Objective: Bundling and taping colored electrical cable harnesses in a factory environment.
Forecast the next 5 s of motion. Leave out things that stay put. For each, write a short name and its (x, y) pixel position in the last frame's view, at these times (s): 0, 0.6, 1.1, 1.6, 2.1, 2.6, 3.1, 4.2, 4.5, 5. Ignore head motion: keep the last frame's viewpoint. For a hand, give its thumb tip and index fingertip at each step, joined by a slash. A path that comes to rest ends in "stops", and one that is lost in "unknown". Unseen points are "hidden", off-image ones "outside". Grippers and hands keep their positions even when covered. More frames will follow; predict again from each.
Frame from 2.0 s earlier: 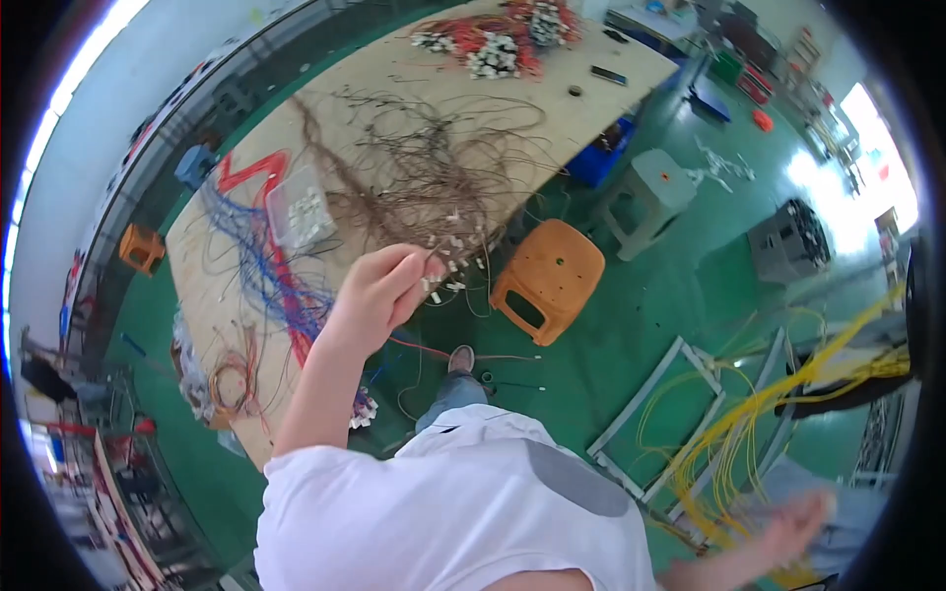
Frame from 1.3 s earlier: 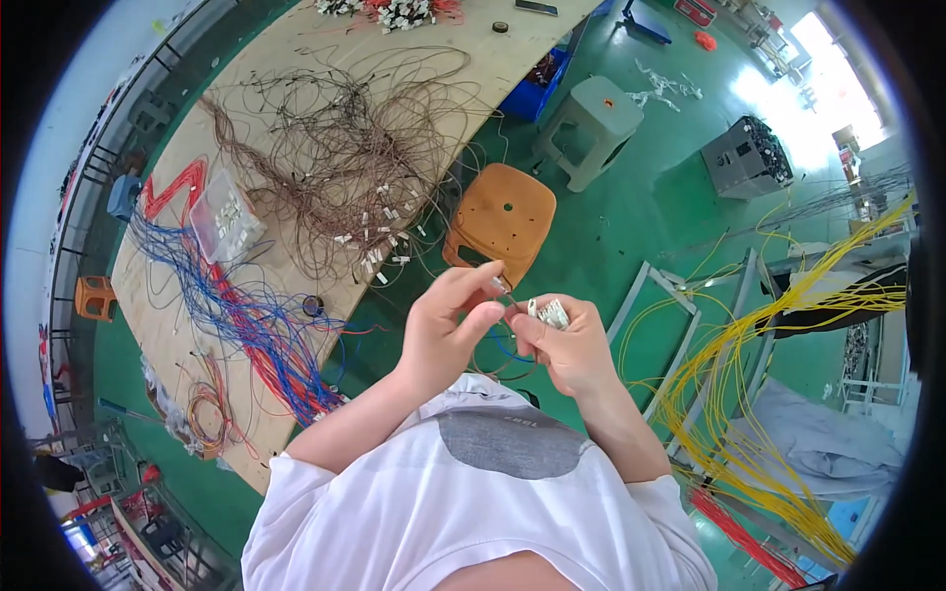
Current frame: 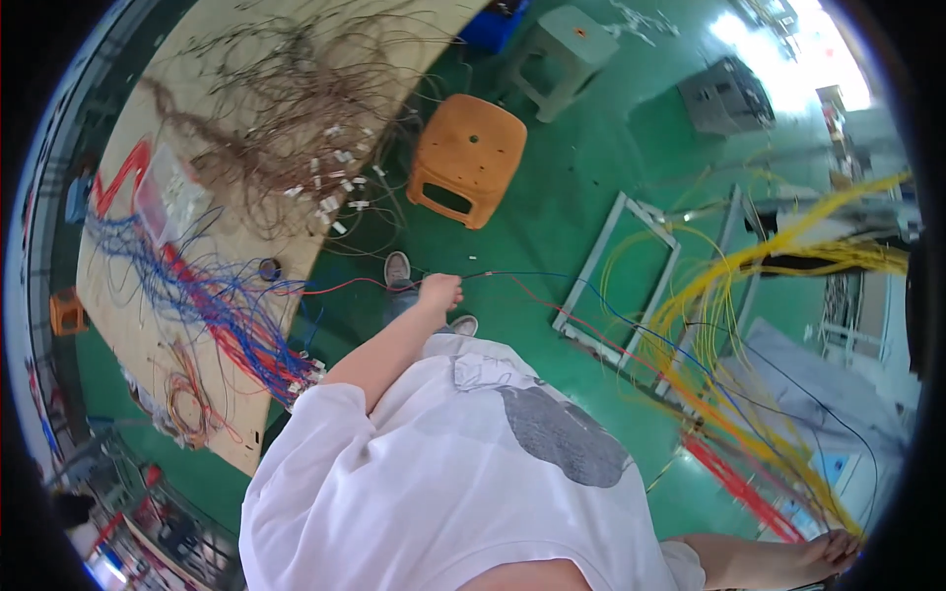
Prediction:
multicolored wire harness with white connectors: hidden hidden hidden (622, 358) (538, 319) (688, 263) (726, 319) (683, 288) (659, 252) (683, 301)
left hand: (462, 276)/(463, 283) (408, 259)/(411, 275) (451, 246)/(461, 256) (86, 193)/(92, 185) (514, 354)/(509, 368) (418, 352)/(411, 361) (371, 323)/(358, 318) (633, 291)/(619, 298) (635, 263)/(653, 239) (665, 314)/(654, 327)

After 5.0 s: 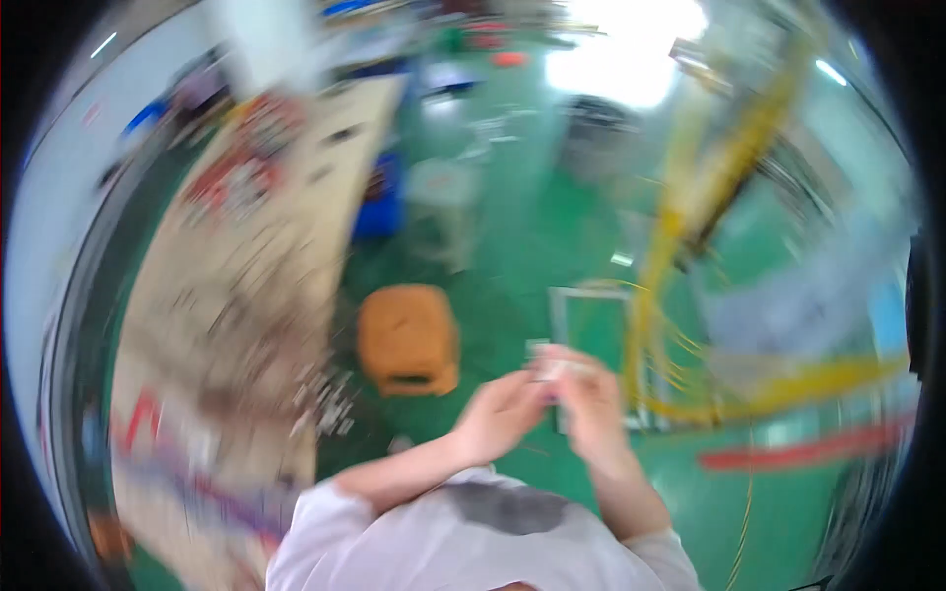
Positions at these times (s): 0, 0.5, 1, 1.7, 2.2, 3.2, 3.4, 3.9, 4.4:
multicolored wire harness with white connectors: (550, 369) (316, 440) (248, 475) (227, 441) (338, 437) (560, 523) (516, 538) (446, 506) (448, 408)
white plastic connector housing: hidden hidden hidden hidden hidden (560, 454) (517, 476) (437, 471) (457, 395)
left hand: (542, 388)/(547, 401) (314, 448)/(325, 450) (250, 486)/(256, 487) (227, 457)/(234, 454) (330, 428)/(355, 430) (523, 507)/(518, 506) (486, 524)/(476, 525) (417, 483)/(414, 486) (451, 415)/(463, 424)
right hand: (561, 373)/(548, 355) (365, 394)/(369, 386) (205, 435)/(207, 433) (195, 439)/(199, 448) (346, 414)/(343, 417) (568, 451)/(549, 437) (520, 472)/(505, 463) (433, 479)/(426, 472) unknown

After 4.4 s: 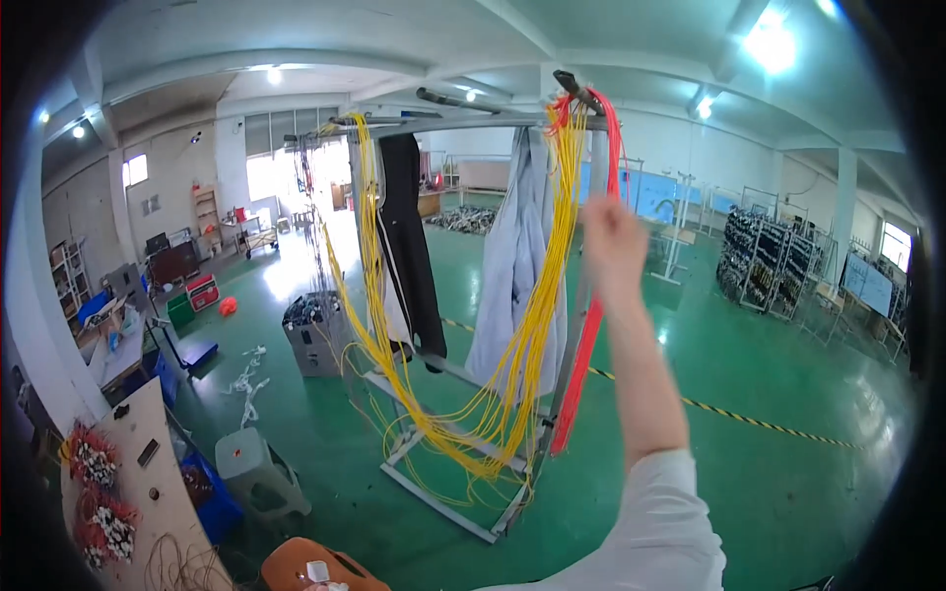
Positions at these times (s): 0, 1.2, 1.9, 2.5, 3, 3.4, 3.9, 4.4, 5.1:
multicolored wire harness with white connectors: (319, 581) (381, 574) (371, 581) (425, 576) outside outside outside outside outside
white plastic connector housing: (316, 570) (357, 551) (349, 562) (381, 550) (392, 579) outside (342, 584) (336, 590) outside
single red wire: hidden (619, 107) (636, 111) (453, 590) (438, 586) outside outside outside hidden
left hand: (324, 583)/(339, 584) (367, 568)/(383, 576) (356, 579)/(374, 588) (394, 577)/(382, 564) (364, 588)/(398, 573) outside outside/(347, 578) outside/(346, 582) outside/(353, 586)
right hand: (574, 217)/(572, 221) outside/(567, 0) (584, 11)/(592, 26) (391, 559)/(389, 549) (389, 578)/(371, 580) outside/(355, 574) (387, 574)/(365, 555) (406, 569)/(379, 540) (382, 589)/(385, 590)

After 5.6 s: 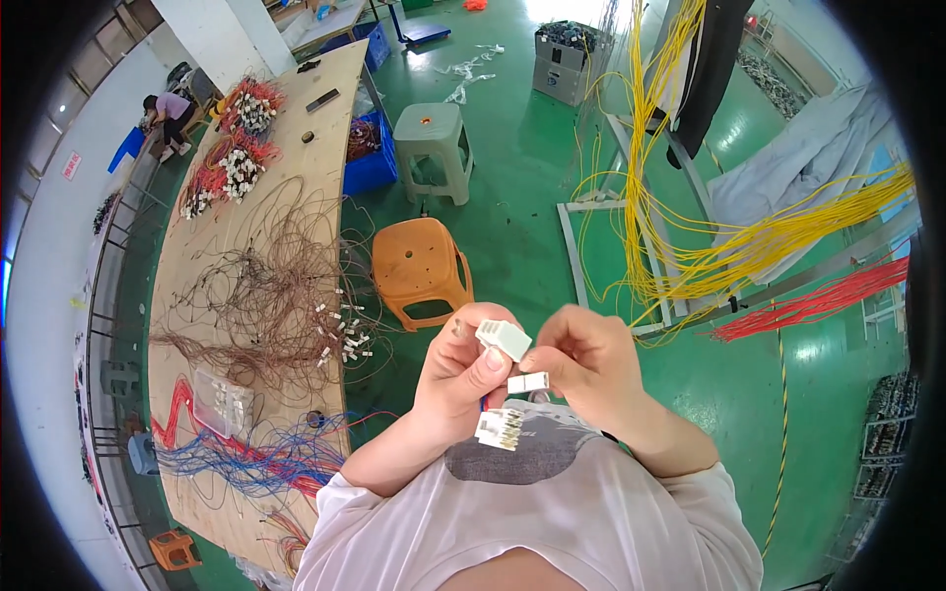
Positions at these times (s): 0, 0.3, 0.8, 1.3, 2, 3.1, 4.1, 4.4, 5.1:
multicolored wire harness with white connectors: (503, 420) (519, 422) (436, 308) (356, 237) (376, 207) (496, 275) (494, 249) (494, 250) (500, 255)
white plastic connector housing: (504, 340) (512, 341) (448, 260) (365, 221) (359, 200) (441, 266) (448, 244) (446, 250) (448, 260)
single red wire: hidden hidden (556, 330) (597, 289) (511, 309) (528, 337) (576, 367) (585, 377) (532, 381)
single yellow wire: hidden hidden (604, 306) (529, 227) (497, 238) hidden hidden hidden (577, 263)
left hand: (495, 351)/(507, 325) (514, 352)/(515, 325) (434, 272)/(468, 265) (359, 236)/(368, 242) (367, 201)/(372, 206) (500, 284)/(503, 270) (489, 243)/(500, 271) (490, 250)/(502, 280) (502, 258)/(509, 272)
right hand: (528, 354)/(538, 354) (549, 356)/(545, 359) (598, 332)/(597, 314) (840, 407)/(837, 399) (836, 397)/(833, 391) (564, 296)/(557, 273) (529, 295)/(537, 336) (543, 279)/(537, 324) (542, 288)/(548, 295)

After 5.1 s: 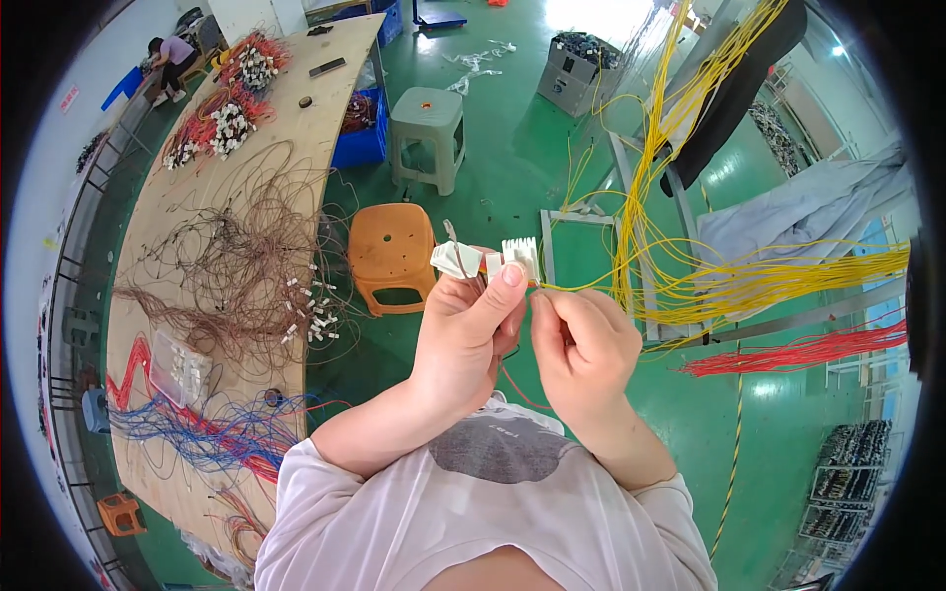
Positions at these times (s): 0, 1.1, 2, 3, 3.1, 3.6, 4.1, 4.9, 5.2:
multicolored wire harness with white connectors: (508, 263) (480, 264) (492, 293) (496, 307) (497, 307) (502, 309) (507, 288) (533, 294) (518, 286)
white plastic connector housing: (455, 260) (433, 264) (439, 309) (445, 310) (446, 310) (472, 300) (458, 286) (478, 301) (464, 295)
single red wire: (525, 396) (549, 416) (561, 417) (514, 404) (514, 407) (527, 404) (541, 401) (533, 392) (530, 396)
single yellow wire: (588, 285) (571, 290) (587, 274) (598, 310) (598, 314) (584, 318) (569, 322) (586, 303) (592, 300)
left hand: (514, 267)/(517, 283) (479, 267)/(482, 279) (503, 321)/(497, 289) (505, 321)/(504, 314) (506, 322)/(505, 316) (525, 316)/(520, 316) (515, 306)/(550, 310) (539, 300)/(563, 301) (525, 296)/(550, 297)
right hand: (543, 302)/(550, 311) (538, 331)/(521, 343) (557, 304)/(551, 337) (539, 338)/(541, 343) (538, 335)/(541, 341) (522, 321)/(531, 292) (559, 364)/(546, 330) (557, 318)/(573, 327) (555, 327)/(559, 317)

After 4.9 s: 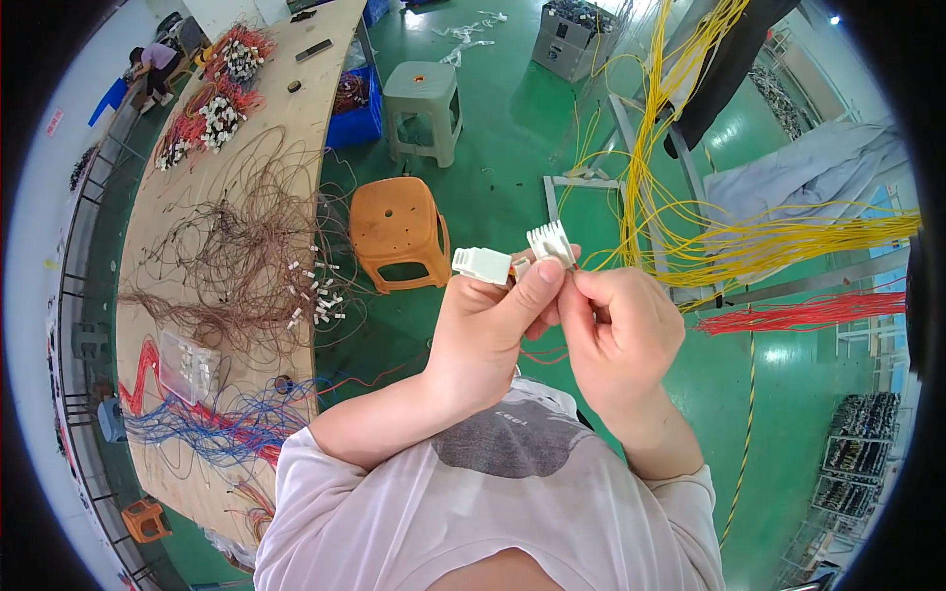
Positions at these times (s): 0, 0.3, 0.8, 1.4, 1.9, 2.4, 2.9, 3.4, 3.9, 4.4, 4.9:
multicolored wire harness with white connectors: (541, 254) (524, 247) (524, 267) (501, 263) (462, 255) (426, 259) (390, 276) (384, 294) (218, 447) (354, 316) (154, 376)
white plastic connector housing: (482, 264) (467, 260) (474, 278) (460, 283) (422, 278) (382, 290) (348, 287) (342, 288) hidden hidden hidden
single red wire: (547, 361) (544, 364) (536, 367) (517, 360) (484, 368) (461, 357) (442, 371) (433, 351) (348, 337) hidden hidden
single yellow wire: (599, 262) (604, 259) (612, 255) (619, 251) (618, 249) (567, 250) (555, 265) (549, 304) (493, 315) (544, 270) (438, 216)
left hand: (547, 259)/(573, 261) (532, 256)/(559, 257) (538, 283)/(556, 270) (518, 281)/(533, 268) (475, 276)/(490, 272) (423, 258)/(455, 248) (397, 303)/(420, 313) (395, 306)/(400, 280) (138, 434)/(146, 419) (364, 321)/(372, 312) (128, 359)/(133, 362)
right hand: (569, 280)/(586, 288) (566, 289)/(570, 278) (557, 287)/(570, 282) (526, 289)/(539, 281) (507, 271)/(515, 259) (450, 278)/(458, 273) (424, 280)/(424, 267) (415, 308)/(420, 301) (587, 270)/(589, 264) (408, 329)/(410, 327) (663, 156)/(669, 175)

